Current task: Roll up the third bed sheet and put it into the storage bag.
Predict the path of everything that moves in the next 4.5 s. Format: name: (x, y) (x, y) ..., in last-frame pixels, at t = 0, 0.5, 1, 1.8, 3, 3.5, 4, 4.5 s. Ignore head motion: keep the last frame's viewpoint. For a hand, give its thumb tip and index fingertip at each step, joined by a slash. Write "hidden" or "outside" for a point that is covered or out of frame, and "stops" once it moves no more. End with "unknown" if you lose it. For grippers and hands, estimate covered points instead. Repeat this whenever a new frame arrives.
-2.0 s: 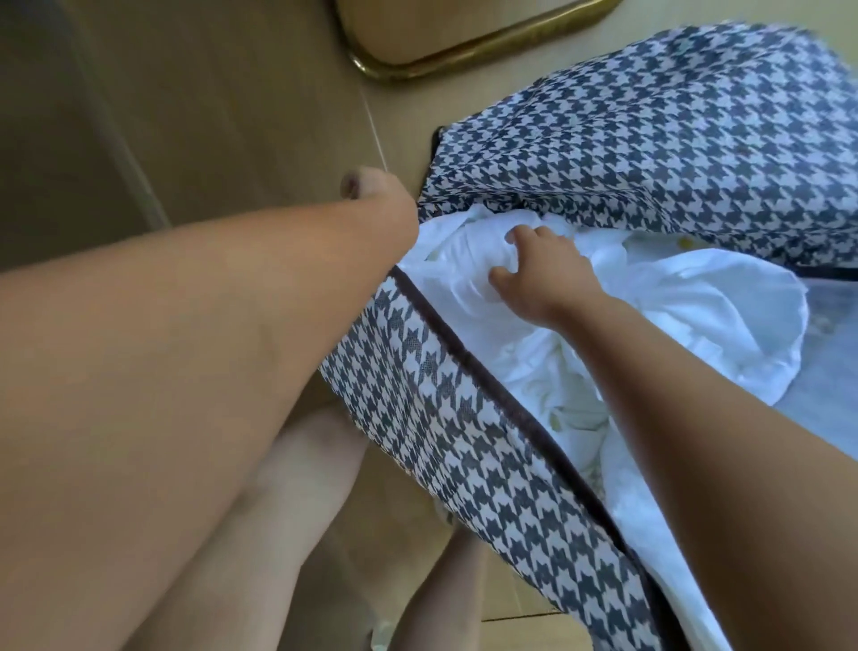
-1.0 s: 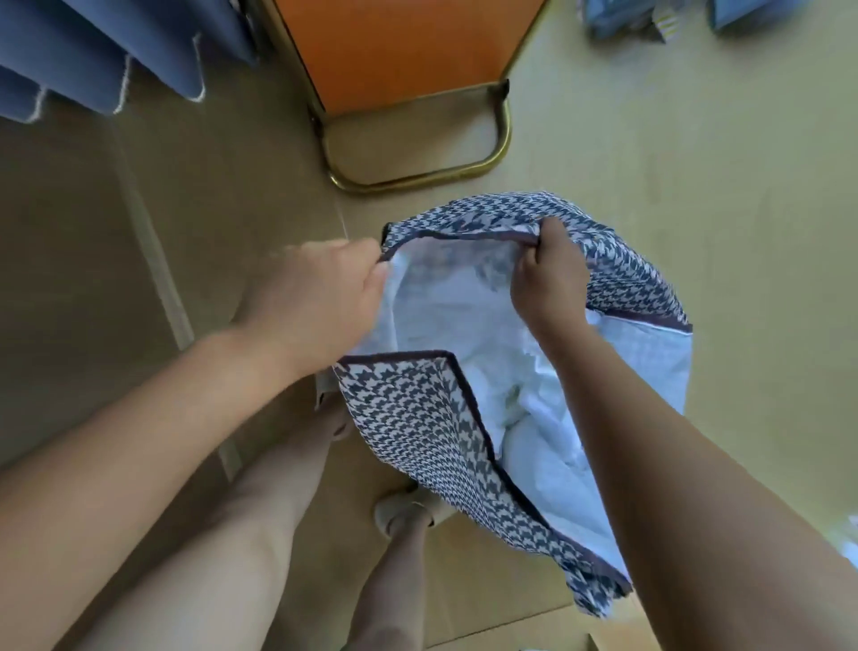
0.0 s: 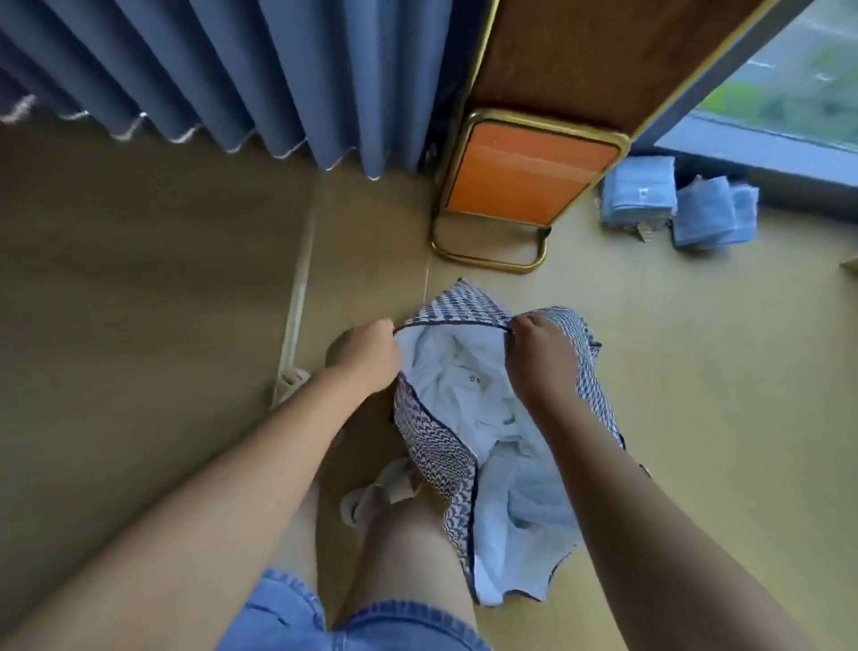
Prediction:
houndstooth storage bag: (503, 423) (174, 401) hidden hidden hidden hidden hidden hidden
left hand: (392, 336)/(391, 335) outside outside outside unknown
right hand: (518, 333)/(517, 337) outside outside outside unknown

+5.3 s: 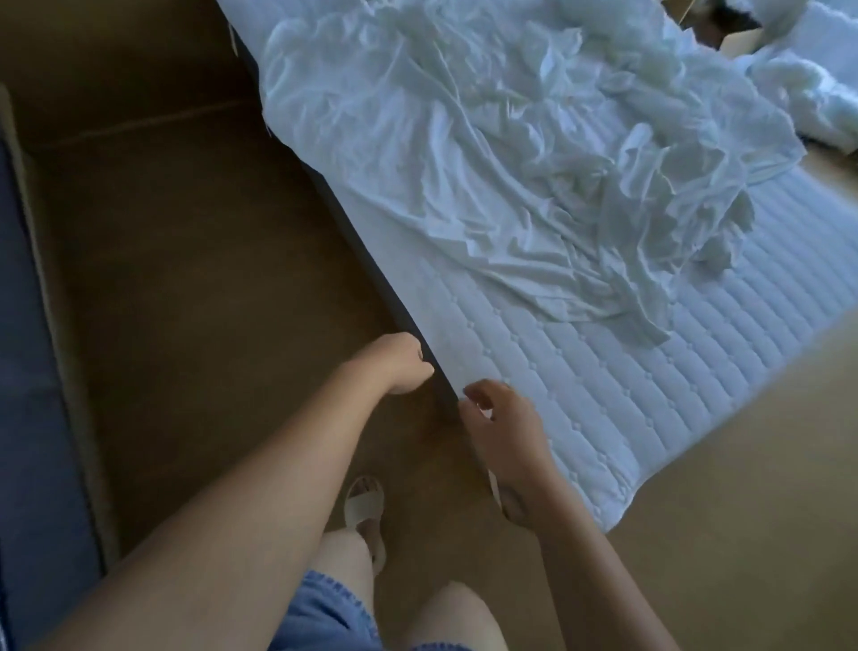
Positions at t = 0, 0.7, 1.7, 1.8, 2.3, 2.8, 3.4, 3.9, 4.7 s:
white bed sheet with ties: (530, 148) (501, 251) (485, 141) (479, 140) (470, 173) (479, 199) (475, 204) (473, 212) (487, 239)
left hand: (433, 362)/(420, 361) (465, 268)/(462, 238) (453, 128)/(461, 90) (452, 171)/(463, 108) (461, 187)/(463, 194) (457, 206)/(464, 205) (456, 217)/(463, 211) (453, 225)/(477, 209) (483, 295)/(487, 302)
right hand: (466, 390)/(458, 388) (469, 274)/(476, 254) (465, 124)/(459, 135) (463, 131)/(456, 141) (449, 202)/(464, 170) (459, 206)/(454, 219) (455, 211)/(455, 205) (458, 211)/(451, 202) (497, 298)/(491, 308)

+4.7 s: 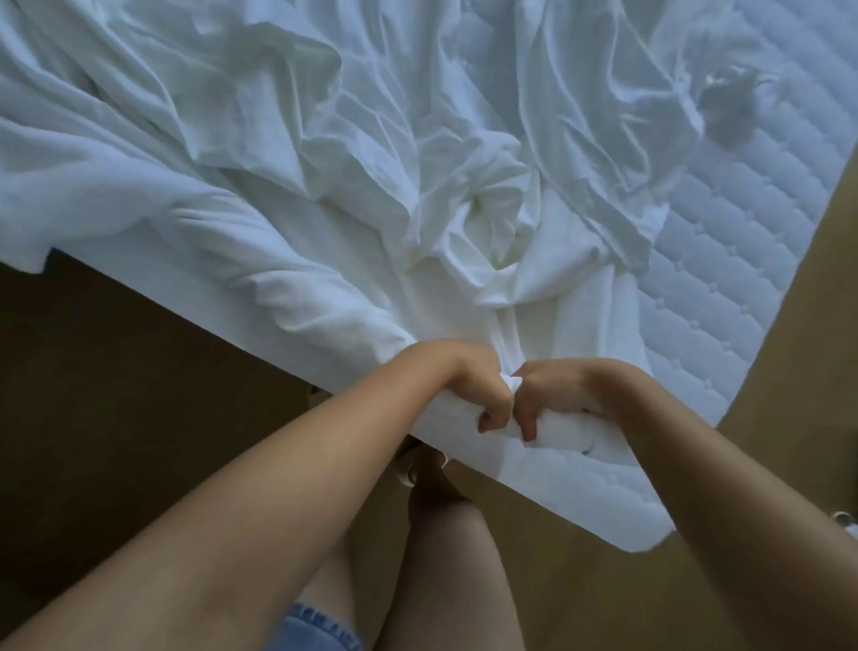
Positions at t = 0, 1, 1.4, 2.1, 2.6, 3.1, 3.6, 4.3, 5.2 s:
white bed sheet with ties: (402, 201) (421, 247) (357, 207) (193, 151) (178, 139) (200, 137) (158, 123) (132, 101) (196, 140)
left hand: (490, 426)/(489, 403) (489, 360)/(470, 346) (421, 292)/(391, 276) (199, 208)/(181, 200) (228, 229)/(185, 142) (187, 181)/(167, 141) (203, 195)/(170, 145) (175, 192)/(123, 111) (274, 260)/(202, 176)
right hand: (522, 443)/(506, 427) (497, 366)/(495, 367) (417, 281)/(398, 257) (273, 227)/(233, 150) (257, 172)/(225, 164) (270, 178)/(226, 106) (174, 134)/(188, 103) (189, 135)/(181, 118) (249, 184)/(186, 109)

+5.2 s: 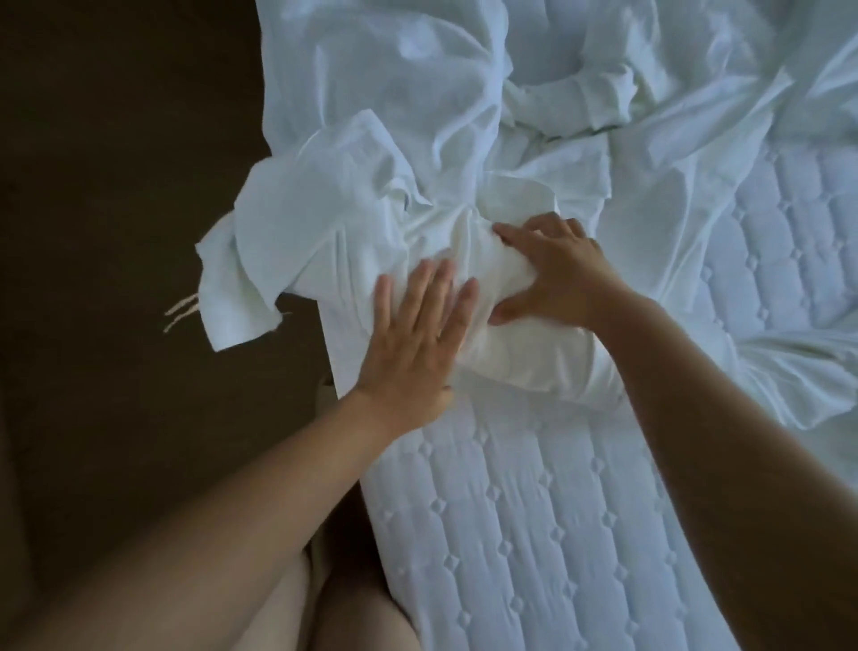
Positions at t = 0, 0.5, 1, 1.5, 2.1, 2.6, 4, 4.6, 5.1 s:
white bed sheet with ties: (483, 248) (525, 188) (521, 126) (541, 102) (564, 49) (556, 60) (442, 55) (599, 228) (583, 282)
left hand: (438, 373)/(461, 281) (483, 218)/(499, 162) (556, 60)/(521, 78) (548, 150)/(567, 57) (549, 33)/outside (531, 72)/(552, 45) outside (587, 225)/(600, 243) (586, 267)/(612, 259)
right hand: (486, 314)/(496, 216) (504, 280)/(534, 172) (545, 147)/(550, 96) (563, 112)/(589, 84) (554, 91)/(591, 19) (557, 71)/(572, 82) (422, 73)/outside (457, 178)/(583, 187) (661, 268)/(679, 279)

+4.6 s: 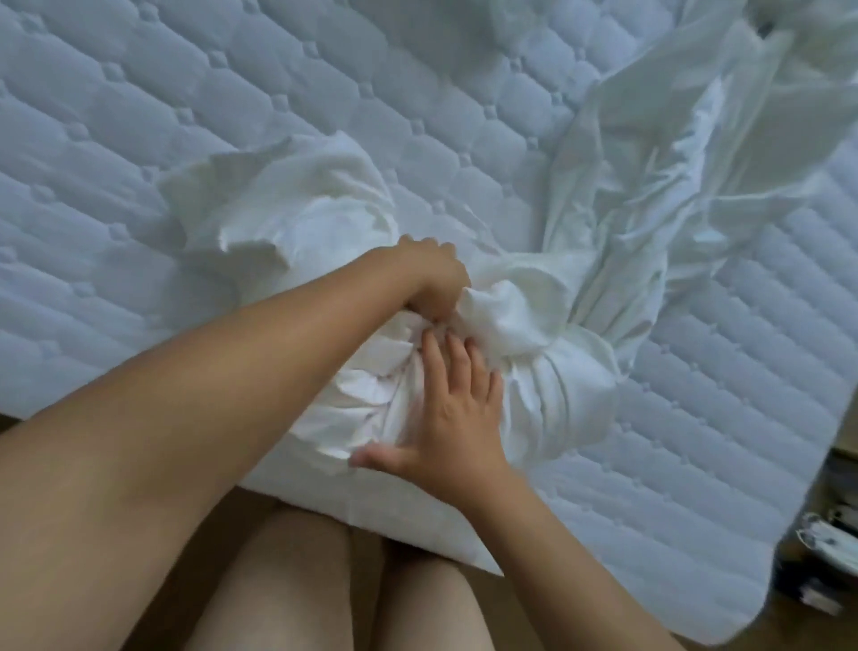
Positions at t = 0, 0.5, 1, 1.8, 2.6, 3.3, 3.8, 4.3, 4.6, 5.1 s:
white bed sheet with ties: (463, 322) (485, 352) (490, 340) (433, 354) (464, 365) (454, 418) (470, 415) (375, 353) (305, 352) (345, 362)
left hand: (447, 305)/(463, 290) (474, 327)/(481, 285) (564, 341)/(539, 296) (439, 323)/(422, 216) (511, 305)/(508, 289) (512, 434)/(526, 339) (508, 414)/(489, 385) (350, 346)/(330, 308) (228, 321)/(172, 260) (314, 285)/(237, 255)
right hand: (345, 447)/(426, 323) (533, 320)/(547, 298) (578, 240)/(668, 201) (467, 317)/(420, 291) (467, 370)/(485, 394) (522, 449)/(493, 440) (573, 459)/(575, 450) (343, 353)/(399, 274) (249, 383)/(285, 291) (443, 357)/(506, 336)

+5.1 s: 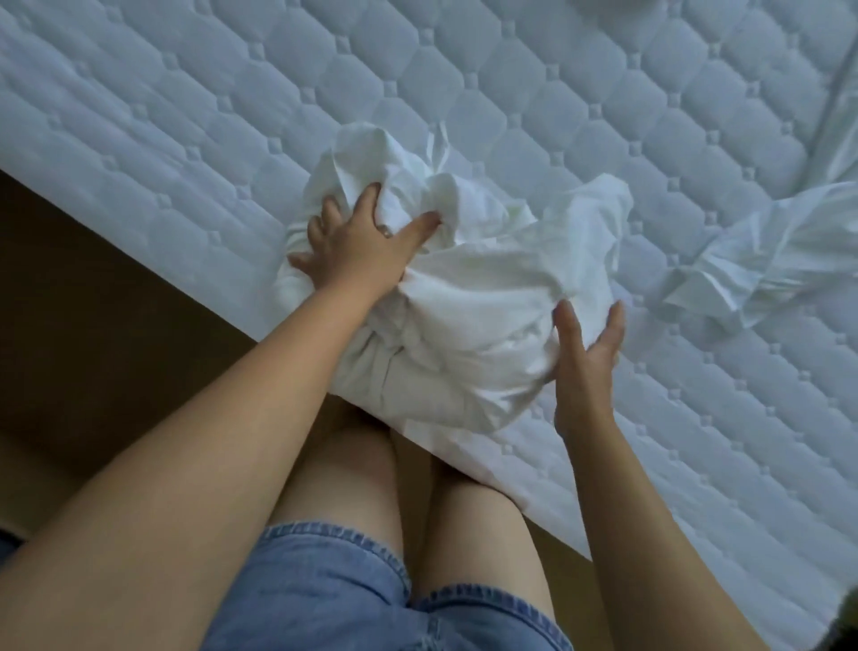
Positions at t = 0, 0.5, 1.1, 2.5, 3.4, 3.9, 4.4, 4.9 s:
white bed sheet with ties: (449, 289) (407, 312) (349, 343) (440, 341) (534, 399) (508, 373) (530, 376) (522, 366)
left hand: (437, 211)/(371, 178) (404, 267)/(381, 218) (300, 255)/(289, 252) (451, 288)/(388, 257) (554, 402)/(575, 314) (534, 369)/(565, 276) (545, 374)/(567, 278) (553, 375)/(565, 280)
right hand: (545, 295)/(604, 294) (390, 311)/(403, 236) (283, 357)/(338, 230) (419, 371)/(489, 338) (513, 445)/(604, 323) (490, 391)/(569, 339) (534, 395)/(610, 404) (535, 390)/(572, 414)

